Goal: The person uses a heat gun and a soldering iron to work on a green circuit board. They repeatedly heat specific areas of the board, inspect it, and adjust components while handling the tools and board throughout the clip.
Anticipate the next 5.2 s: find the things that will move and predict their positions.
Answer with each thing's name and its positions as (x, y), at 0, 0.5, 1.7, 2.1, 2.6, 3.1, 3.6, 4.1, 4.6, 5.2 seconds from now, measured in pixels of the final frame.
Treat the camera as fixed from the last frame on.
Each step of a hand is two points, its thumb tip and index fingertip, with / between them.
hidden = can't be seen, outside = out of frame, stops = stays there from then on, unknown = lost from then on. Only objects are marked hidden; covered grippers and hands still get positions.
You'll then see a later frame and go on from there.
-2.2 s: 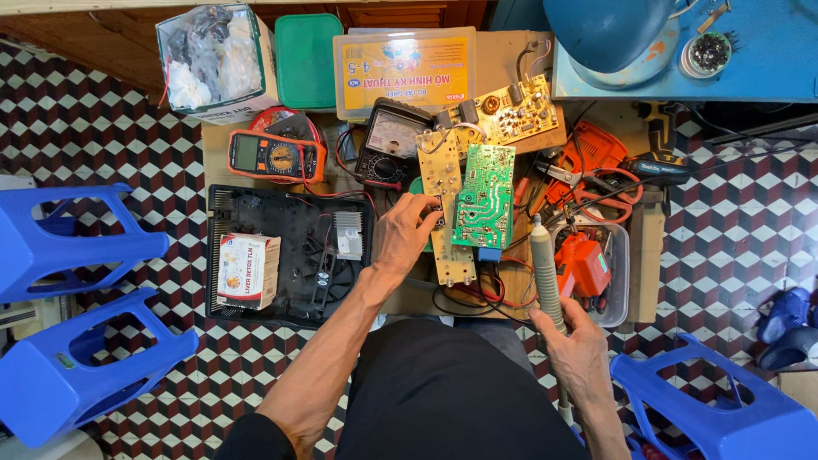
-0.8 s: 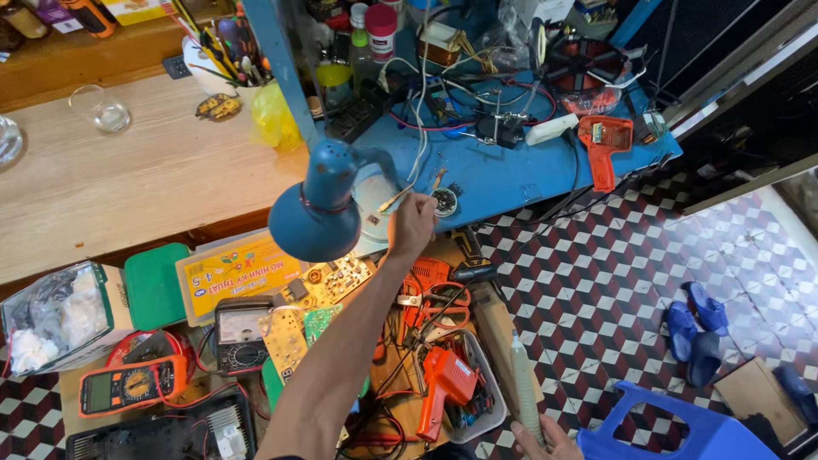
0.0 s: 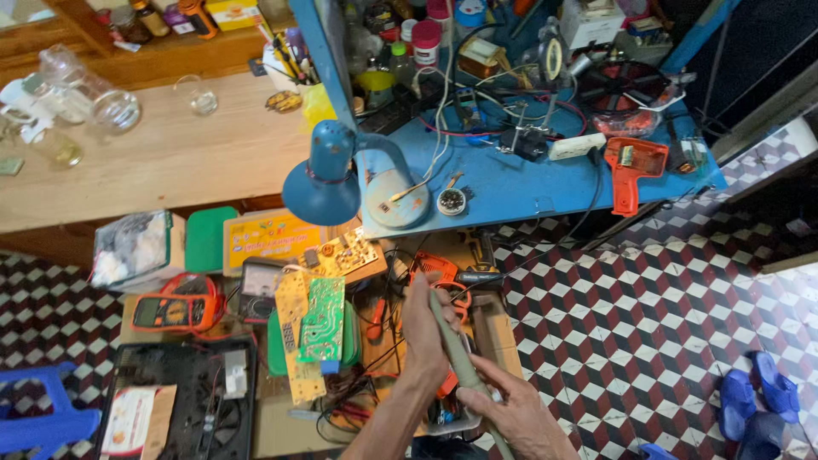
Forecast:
grey-green desoldering pump: (463, 368) (443, 403) (543, 354) (550, 357) (514, 300) (502, 179) (501, 168) stops
orange soldering gun with cord: (450, 378) (450, 378) (450, 378) (450, 378) (450, 378) (450, 378) (450, 378) (434, 366) (487, 322) (479, 251)
long yellow circuit board with digit display: (297, 335) (297, 335) (297, 335) (297, 335) (297, 335) (297, 335) (297, 335) (287, 331) (287, 327) (272, 309)
left hand: (423, 278)/(442, 275) (375, 306)/(401, 300) (506, 407)/(517, 362) (507, 412)/(521, 366) (457, 348)/(466, 320) (361, 439)/(359, 422) (322, 420)/(332, 414) (282, 399)/(295, 400) (286, 365)/(297, 365) (388, 271)/(390, 263)
right hand: (475, 382)/(477, 363) (497, 391)/(475, 371) (590, 325)/(555, 326) (590, 331)/(558, 326) (501, 281)/(512, 263) (498, 191)/(504, 166) (438, 346)/(437, 371) (428, 364)/(418, 378) (444, 316)/(451, 311) (447, 247)/(448, 253)

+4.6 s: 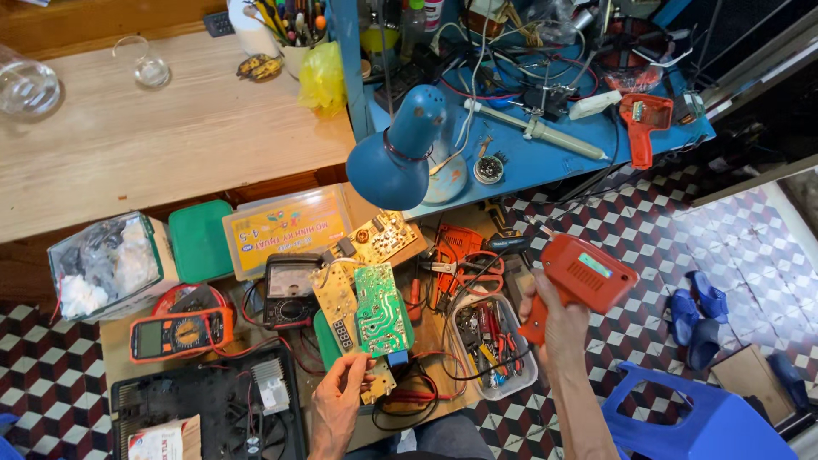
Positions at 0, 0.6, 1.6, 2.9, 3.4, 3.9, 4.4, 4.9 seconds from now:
orange soldering gun with cord: (582, 277) (538, 202) (532, 196) stops
long yellow circuit board with digit display: (345, 326) (327, 305) stops
left hand: (358, 365)/(366, 362) (453, 247)/(447, 238) (470, 173)/(475, 190) stops
right hand: (539, 280)/(537, 274) (505, 212)/(504, 218) (499, 213)/(500, 215) (500, 211)/(500, 217) (499, 210)/(499, 215) (496, 203)/(496, 208) (494, 206)/(495, 211) (501, 207)/(500, 213)

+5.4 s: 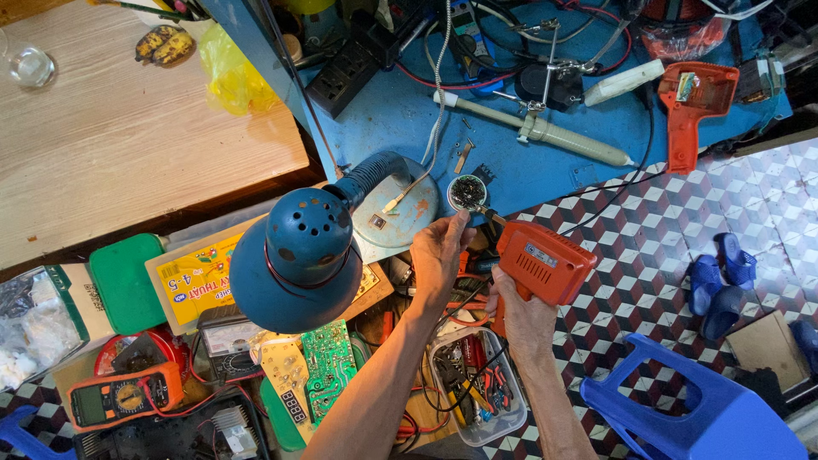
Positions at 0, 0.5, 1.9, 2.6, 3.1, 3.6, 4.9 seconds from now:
orange soldering gun with cord: (542, 264) (573, 274) (544, 173) stops
green circuit board: (329, 367) (329, 367) (329, 367) (329, 367) (338, 383) (337, 384) (365, 387)
long yellow circuit board with digit display: (289, 383) (289, 383) (289, 383) (303, 415) (309, 401) (299, 410) (299, 410)
left hand: (462, 212)/(470, 226) (464, 218)/(473, 233) (398, 396)/(403, 382) (290, 446)/(301, 424) (325, 423)/(332, 402) (329, 442)/(333, 409) (370, 426)/(358, 396)
right hand: (498, 272)/(498, 273) (536, 280)/(525, 276) (571, 242)/(585, 240) (382, 441)/(387, 419) (321, 442)/(355, 389) (312, 438)/(354, 383) (398, 404)/(379, 382)

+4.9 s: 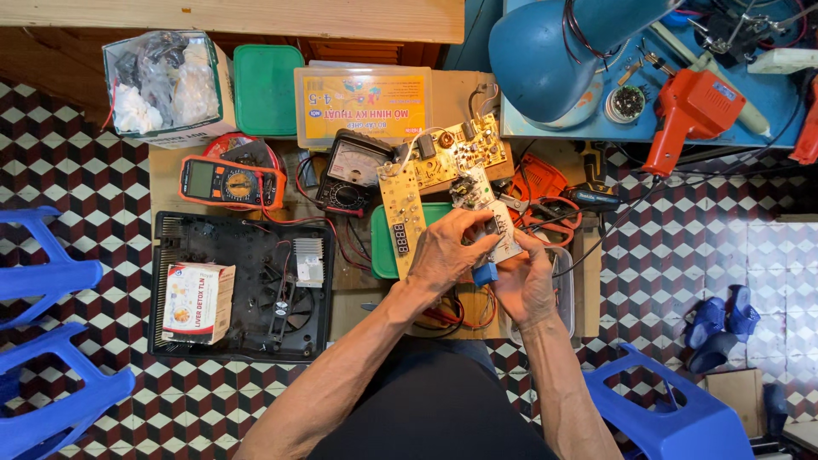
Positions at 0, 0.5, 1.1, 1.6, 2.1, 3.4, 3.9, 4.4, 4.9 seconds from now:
green circuit board: (487, 217) (488, 209) (489, 211) (490, 209) (490, 180) (477, 153) (475, 157) (480, 156) (482, 157)
left hand: (495, 240)/(490, 213) (491, 237)/(494, 209) (490, 240)/(493, 212) (487, 238)/(491, 212) (470, 217)/(473, 190) (462, 158)/(458, 143) (461, 173)/(452, 148) (463, 165)/(460, 143) (468, 168)/(461, 144)
right hand: (520, 235)/(496, 222) (512, 235)/(495, 220) (509, 239)/(490, 220) (506, 236)/(491, 220) (474, 219)/(511, 188) (499, 150)/(486, 139) (500, 147)/(500, 129) (506, 144)/(506, 123) (508, 146)/(506, 129)

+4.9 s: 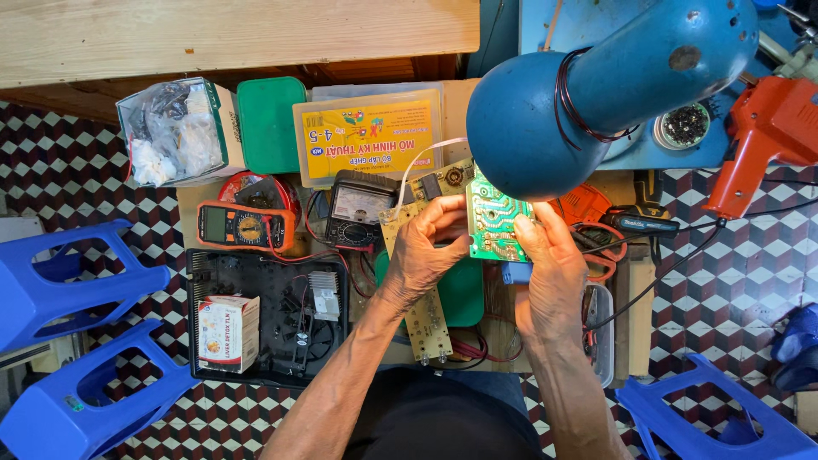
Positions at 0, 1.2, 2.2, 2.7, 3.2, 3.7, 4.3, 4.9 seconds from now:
green circuit board: (500, 210) (492, 213) (492, 208) (496, 216) (481, 224) (480, 236) (477, 236) (472, 236)
left hand: (478, 236)/(473, 201) (450, 255)/(461, 227) (456, 251)/(458, 233) (463, 263)/(467, 242) (467, 265)/(471, 249) (480, 266)/(481, 255) (469, 275)/(466, 267) (434, 278)/(447, 274)
right hand: (521, 223)/(524, 190) (507, 244)/(523, 211) (498, 247)/(523, 215) (509, 249)/(523, 220) (502, 255)/(490, 231) (501, 261)/(492, 254) (501, 263)/(491, 241) (489, 264)/(500, 237)

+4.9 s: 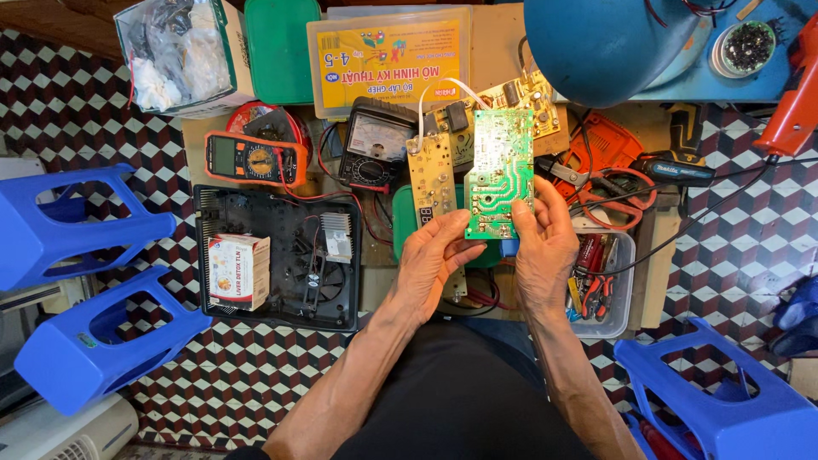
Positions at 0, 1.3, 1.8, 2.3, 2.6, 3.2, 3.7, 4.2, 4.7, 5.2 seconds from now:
grey-green desoldering pump: hidden hidden hidden outside outside outside outside outside outside (635, 397)
orange soldering gun with cord: (799, 89) (799, 89) (799, 89) (799, 89) (799, 89) outside outside outside outside outside
green circuit board: (500, 175) (483, 210) (483, 212) (488, 216) (485, 214) (506, 197) stops
long yellow circuit board with digit display: (435, 198) (435, 198) (435, 198) (435, 198) (434, 213) (451, 188) stops
left hand: (458, 218)/(470, 216) (457, 245)/(459, 254) (459, 244)/(461, 248) (466, 242)/(465, 250) (456, 245)/(447, 243) (715, 157)/(676, 185) outside outside outside (616, 404)/(600, 376)
right hand: (517, 204)/(530, 178) (498, 239)/(511, 216) (497, 242)/(511, 218) (501, 249)/(525, 220) (725, 268)/(718, 248) outside/(796, 119) outside (777, 331)/(769, 312) outside outside

